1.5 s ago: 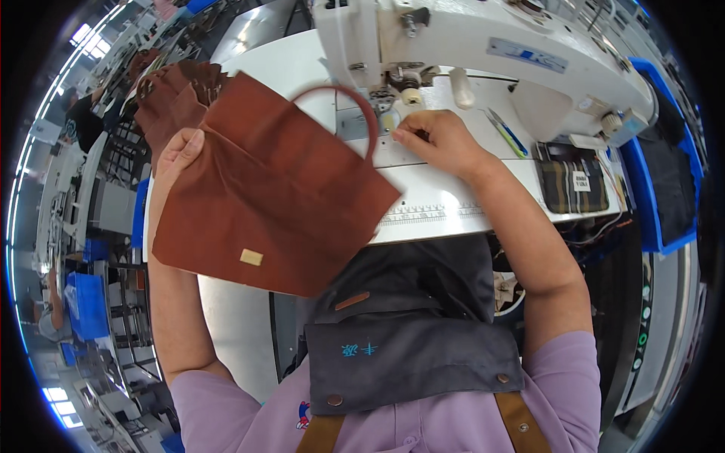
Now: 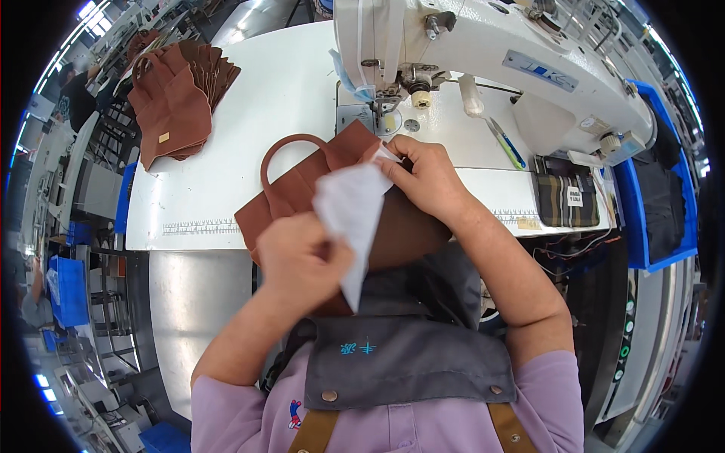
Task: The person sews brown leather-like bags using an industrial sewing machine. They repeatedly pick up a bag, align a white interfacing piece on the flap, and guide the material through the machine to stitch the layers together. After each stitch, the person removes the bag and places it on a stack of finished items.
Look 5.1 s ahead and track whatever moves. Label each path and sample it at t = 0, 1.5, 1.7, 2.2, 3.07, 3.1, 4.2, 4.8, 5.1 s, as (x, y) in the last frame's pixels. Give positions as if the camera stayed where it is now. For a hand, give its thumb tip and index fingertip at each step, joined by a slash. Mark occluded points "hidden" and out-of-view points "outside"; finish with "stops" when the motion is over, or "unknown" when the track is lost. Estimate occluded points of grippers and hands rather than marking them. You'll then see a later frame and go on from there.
brown leather bag panel with handle and white lining: (338, 217) (326, 264) (328, 265) (332, 268) (334, 268) (333, 268) (349, 213) (342, 202) (311, 176)
left hand: (344, 241)/(332, 249) (302, 234)/(294, 240) (304, 244)/(297, 249) (311, 253)/(303, 259) (323, 247)/(321, 237) (321, 248)/(320, 238) (370, 131)/(365, 123) (365, 177)/(368, 145) (356, 161)/(363, 142)
right hand: (378, 165)/(386, 159) (344, 235)/(353, 230) (349, 239)/(358, 234) (357, 250)/(370, 245) (357, 250)/(373, 247) (356, 252)/(372, 248) (395, 153)/(395, 152) (394, 171)/(389, 156) (385, 179)/(381, 162)

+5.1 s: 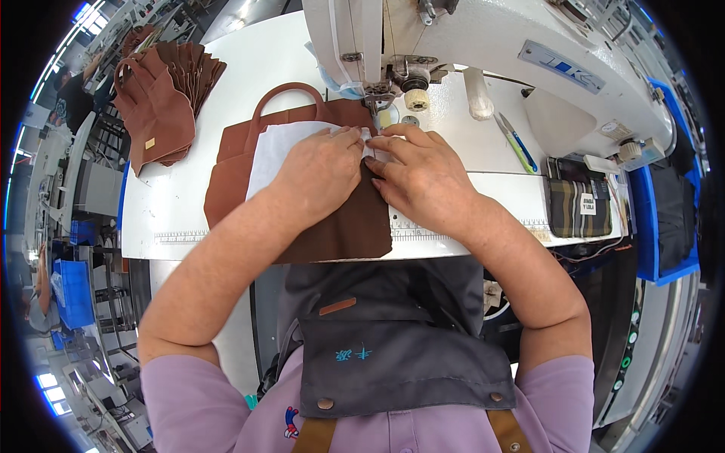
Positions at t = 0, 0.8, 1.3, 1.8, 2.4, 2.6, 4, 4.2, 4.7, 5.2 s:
brown leather bag panel with handle and white lining: (299, 181) (299, 184) (300, 179) (304, 162) (301, 160) (301, 160) (302, 154) (303, 150) (301, 133) (300, 127)
left hand: (349, 163)/(357, 141) (353, 156)/(361, 134) (351, 144)/(362, 126) (353, 124)/(362, 113) (355, 119)/(360, 109) (354, 118)/(360, 108) (376, 178)/(370, 144) (376, 181)/(370, 144) (367, 161)/(369, 131) (361, 154)/(368, 128)
right hand: (380, 184)/(376, 165) (384, 183)/(380, 166) (384, 177)/(380, 161) (385, 160)/(383, 144) (383, 156)/(382, 139) (383, 156)/(382, 138) (386, 152)/(386, 133) (388, 152)/(387, 130) (384, 146)/(386, 116) (384, 148)/(388, 117)

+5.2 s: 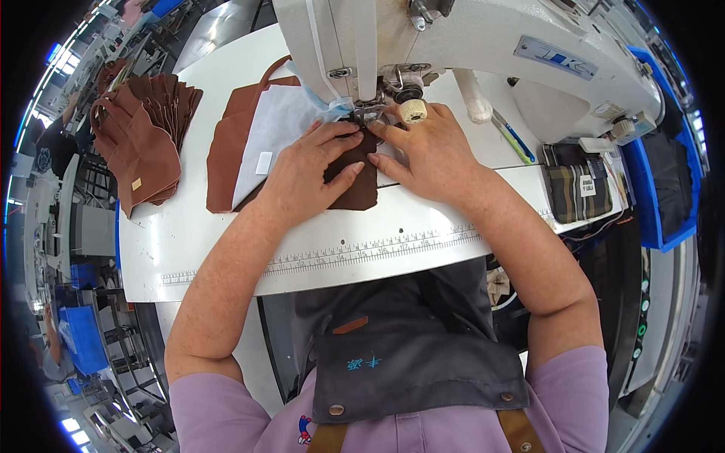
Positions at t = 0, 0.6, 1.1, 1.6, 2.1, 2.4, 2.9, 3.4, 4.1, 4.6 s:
brown leather bag panel with handle and white lining: (289, 147) (289, 121) (291, 113) (286, 103) (285, 100) (285, 99) (292, 102) (249, 111) (262, 266) (271, 258)
left hand: (355, 167)/(358, 139) (355, 153)/(355, 133) (348, 156)/(359, 139) (336, 139)/(353, 131) (331, 132)/(350, 127) (331, 130)/(350, 125) (330, 133)/(350, 124) (285, 118)/(289, 104) (274, 265)/(262, 247) (256, 229)/(235, 210)
right hand: (377, 158)/(378, 125) (384, 156)/(380, 134) (386, 154)/(378, 133) (386, 155)/(378, 138) (387, 153)/(379, 131) (414, 95)/(405, 115) (410, 99)/(398, 116) (372, 126)/(387, 137) (381, 155)/(383, 150) (333, 199)/(305, 186)

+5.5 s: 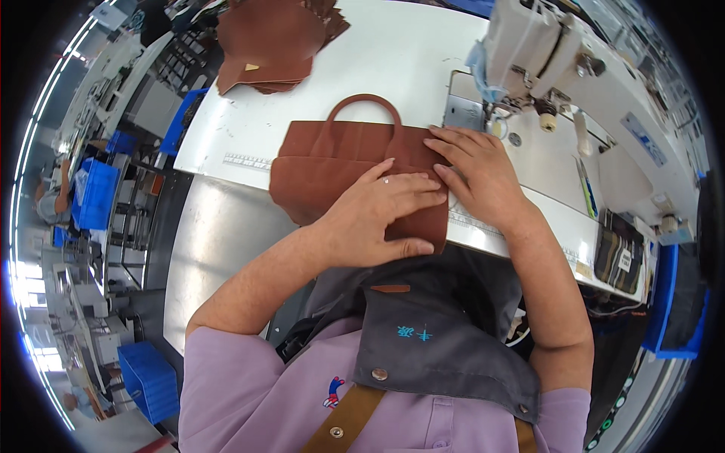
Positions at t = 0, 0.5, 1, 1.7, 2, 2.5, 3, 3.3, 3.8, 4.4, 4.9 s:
brown leather bag panel with handle and white lining: (358, 181) (387, 185) (305, 206) (235, 290) (226, 295) (238, 307) stops
brown leather bag panel with handle and white lining: (265, 43) (265, 43) (265, 43) (265, 43) (265, 43) (265, 43) (281, 50) (283, 52) (277, 58) (268, 72) (182, 132)
left hand: (424, 243)/(433, 182) (369, 130)/(365, 117) (261, 153)/(258, 137) (205, 310)/(200, 308) (243, 300)/(221, 303) (194, 221)/(175, 216) outside outside (274, 22)/(262, 33) (281, 48)/(273, 47) (133, 132)/(128, 131)
right hand: (442, 167)/(434, 141) (468, 154)/(459, 128) (475, 152)/(465, 130) (477, 152)/(465, 129) (479, 153)/(469, 130) (469, 168)/(459, 144) (469, 163)/(462, 145) (469, 165)/(462, 148) (406, 152)/(385, 125) (248, 17)/(242, 15) (265, 23)/(273, 15)

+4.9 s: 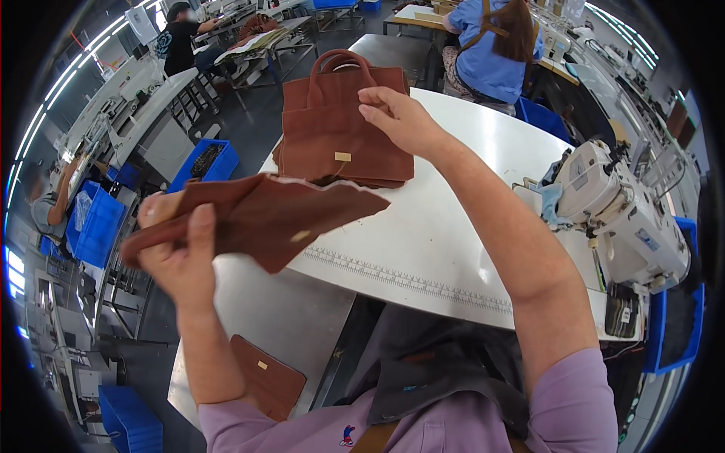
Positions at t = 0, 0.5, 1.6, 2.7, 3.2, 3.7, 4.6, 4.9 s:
brown leather bag panel with handle and white lining: (272, 217) (415, 279) (469, 274) (470, 307) (473, 318) (476, 320) (484, 328) (488, 329)
left hand: (214, 204)/(201, 199) (459, 224)/(424, 232) (500, 284)/(486, 282) (518, 286)/(506, 265) (501, 300)/(496, 297) (502, 305)/(498, 303) (504, 315)/(502, 314) (504, 317)/(505, 317)
right hand: (361, 107)/(359, 96) (478, 258)/(436, 256) (517, 259)/(518, 259) (521, 284)/(519, 277) (510, 304)/(510, 301) (510, 311)/(511, 306) (525, 325)/(531, 325) (526, 329)/(534, 327)

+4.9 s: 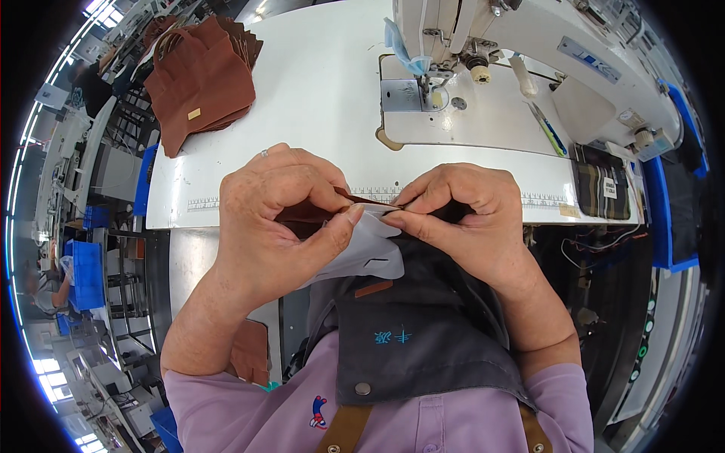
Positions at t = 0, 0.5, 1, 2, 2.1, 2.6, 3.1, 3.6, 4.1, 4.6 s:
brown leather bag panel with handle and white lining: (357, 232) (355, 231) (344, 231) (333, 177) (334, 177) (334, 177) (335, 176) (335, 176) (350, 157) (355, 150)
left hand: (345, 211)/(334, 212) (346, 204)/(341, 198) (327, 199)/(326, 198) (386, 157)/(384, 146) (384, 168)/(384, 150) (387, 166)/(389, 153) (376, 155)/(391, 139) (389, 166)/(392, 144) (406, 144)/(408, 119) (407, 134)/(409, 108)
right hand: (392, 222)/(410, 217) (392, 216)/(419, 214) (381, 211)/(402, 202) (407, 177)/(407, 167) (410, 180)/(408, 168) (410, 184)/(407, 166) (410, 183)/(407, 165) (411, 183)/(409, 165) (428, 155)/(424, 141) (429, 142)/(426, 127)

